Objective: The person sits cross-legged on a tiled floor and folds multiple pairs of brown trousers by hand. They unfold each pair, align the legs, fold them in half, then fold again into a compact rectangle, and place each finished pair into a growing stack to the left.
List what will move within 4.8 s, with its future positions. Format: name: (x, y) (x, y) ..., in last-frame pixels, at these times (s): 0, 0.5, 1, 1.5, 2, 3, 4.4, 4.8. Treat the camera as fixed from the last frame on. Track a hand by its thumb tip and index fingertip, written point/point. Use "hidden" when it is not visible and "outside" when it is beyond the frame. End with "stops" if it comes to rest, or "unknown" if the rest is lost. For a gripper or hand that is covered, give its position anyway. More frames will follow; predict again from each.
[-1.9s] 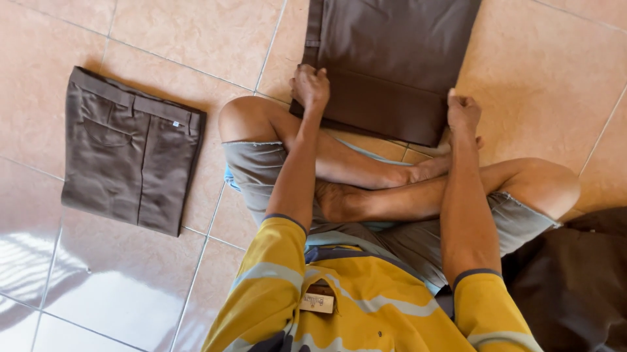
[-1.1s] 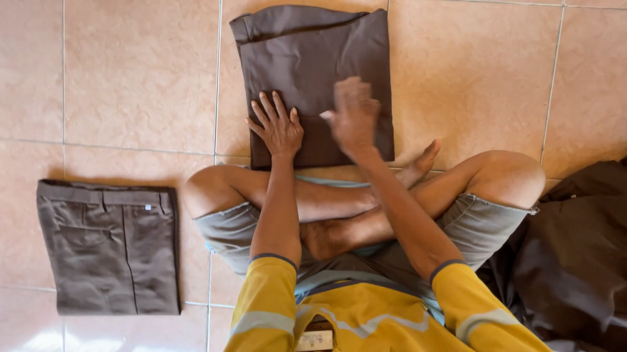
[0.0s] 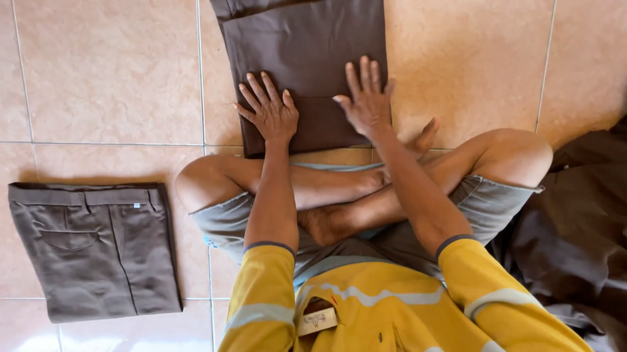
folded brown trousers: (309, 66) (309, 66) (309, 66) (309, 60) (315, 57) (327, 50) (338, 56) (334, 48)
left hand: (284, 90)/(263, 73) (285, 92)/(261, 74) (261, 97)/(219, 98) (253, 58)/(238, 51) unknown
right hand: (336, 97)/(349, 64) (357, 89)/(374, 65) (359, 88)/(378, 66) (361, 88)/(381, 66) (395, 71)/(384, 68) (374, 79)/(397, 81) (372, 101)/(382, 71) (336, 143)/(312, 128)

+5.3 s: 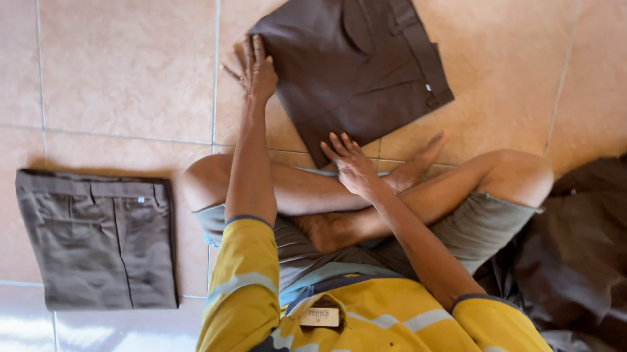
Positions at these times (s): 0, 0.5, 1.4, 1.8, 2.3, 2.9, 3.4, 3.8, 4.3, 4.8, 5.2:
folded brown trousers: (353, 70) (353, 76) (319, 76) (326, 79) (326, 79) (326, 79) (326, 79) (326, 79) (337, 90) (335, 86) (335, 86)
left hand: (271, 59)/(254, 36) (286, 122)/(273, 102) (332, 94)/(320, 64) (337, 94)/(330, 69) (304, 100)/(278, 75) (298, 97)/(272, 73) (301, 97)/(267, 78) (284, 93)/(250, 75) (275, 95)/(259, 96) (292, 92)/(264, 74) (301, 95)/(271, 74)
right hand: (345, 164)/(322, 144) (337, 161)/(330, 147) (391, 112)/(399, 112) (363, 84)/(390, 57) (362, 85)/(379, 61) (391, 99)/(401, 105) (387, 103)/(417, 82) (379, 101)/(397, 80) (400, 100)/(406, 105) (382, 92)/(413, 70) (374, 97)/(401, 72)

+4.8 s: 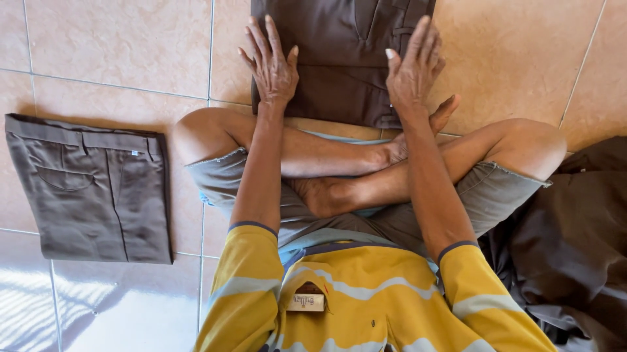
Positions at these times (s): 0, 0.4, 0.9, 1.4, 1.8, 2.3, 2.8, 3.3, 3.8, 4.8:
left hand: (295, 45)/(265, 22) (304, 48)/(272, 21) (312, 53)/(284, 24) (299, 52)/(265, 30) (304, 48)/(268, 23) (302, 48)/(266, 24) (290, 48)/(249, 32) (292, 43)/(248, 25) (294, 48)/(251, 28) (280, 45)/(240, 38)
right hand: (392, 49)/(428, 24) (383, 54)/(415, 27) (389, 53)/(420, 30) (400, 52)/(421, 54) (402, 48)/(435, 42) (395, 51)/(426, 53) stops

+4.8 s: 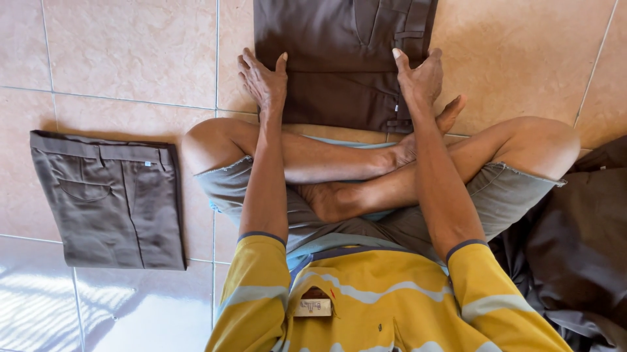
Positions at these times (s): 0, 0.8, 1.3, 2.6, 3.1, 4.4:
folded brown trousers: (343, 49) (348, 45) (303, 40) (188, 82) (191, 51) (191, 51)
left hand: (284, 54)/(244, 50) (284, 58)/(273, 46) (229, 68)/(225, 56) (148, 143)/(145, 140) (193, 119)/(150, 119) (287, 66)/(218, 28)
right hand: (398, 48)/(429, 54) (402, 43)/(418, 44) (368, 8)/outside (242, 21)/outside (298, 60)/(295, 25) (447, 40)/outside

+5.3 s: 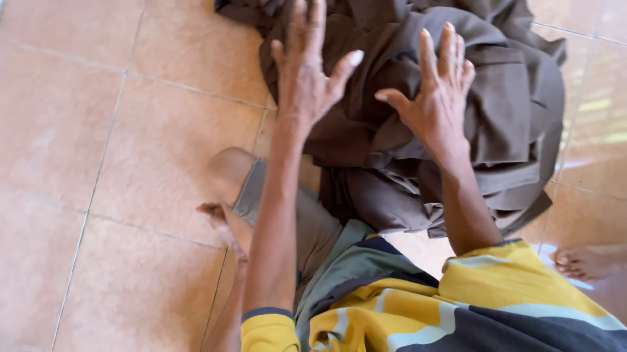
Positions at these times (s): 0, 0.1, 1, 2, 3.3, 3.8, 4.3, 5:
crumpled brown trousers: (402, 83) (402, 83) (378, 95) (146, 155) (154, 293) (155, 299) (150, 315) (154, 318)
left hand: (357, 55)/(316, 2) (410, 68)/(378, 8) (325, 86)/(329, 64) (150, 201)/(137, 205) (195, 297)/(181, 299) outside (205, 302)/(177, 306) outside
right hand: (376, 93)/(428, 34) (409, 121)/(479, 51) (369, 163)/(426, 104) (170, 145)/(171, 123) (178, 259)/(170, 240) outside/(156, 336) (194, 241)/(142, 233) (171, 238)/(160, 231)

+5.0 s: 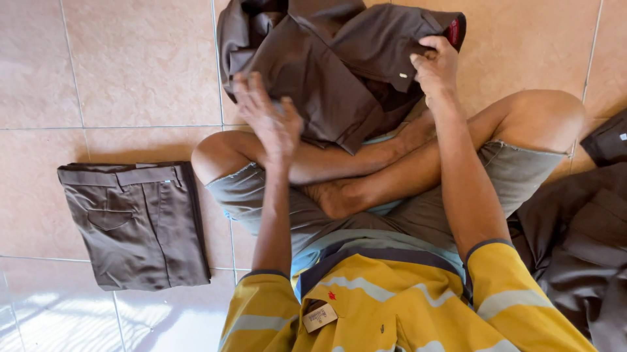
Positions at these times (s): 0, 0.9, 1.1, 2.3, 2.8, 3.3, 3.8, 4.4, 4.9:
crumpled brown trousers: (323, 68) (324, 78) (322, 78) (294, 82) (293, 80) (295, 77) (304, 99) (311, 105) (296, 94)
left hand: (287, 103)/(256, 76) (325, 91)/(296, 98) (328, 96)/(298, 101) (380, 112)/(388, 85) (262, 73)/(268, 81) (250, 49)/(252, 75) (356, 74)/(356, 56) (373, 82)/(374, 72) (381, 93)/(379, 65)
right hand: (412, 52)/(420, 36) (364, 109)/(374, 81) (364, 105)/(370, 95) (386, 102)/(374, 103) (380, 122)/(395, 98) (374, 114)/(395, 116) (401, 99)/(409, 116) (398, 127)/(403, 109) (380, 75)/(392, 62)

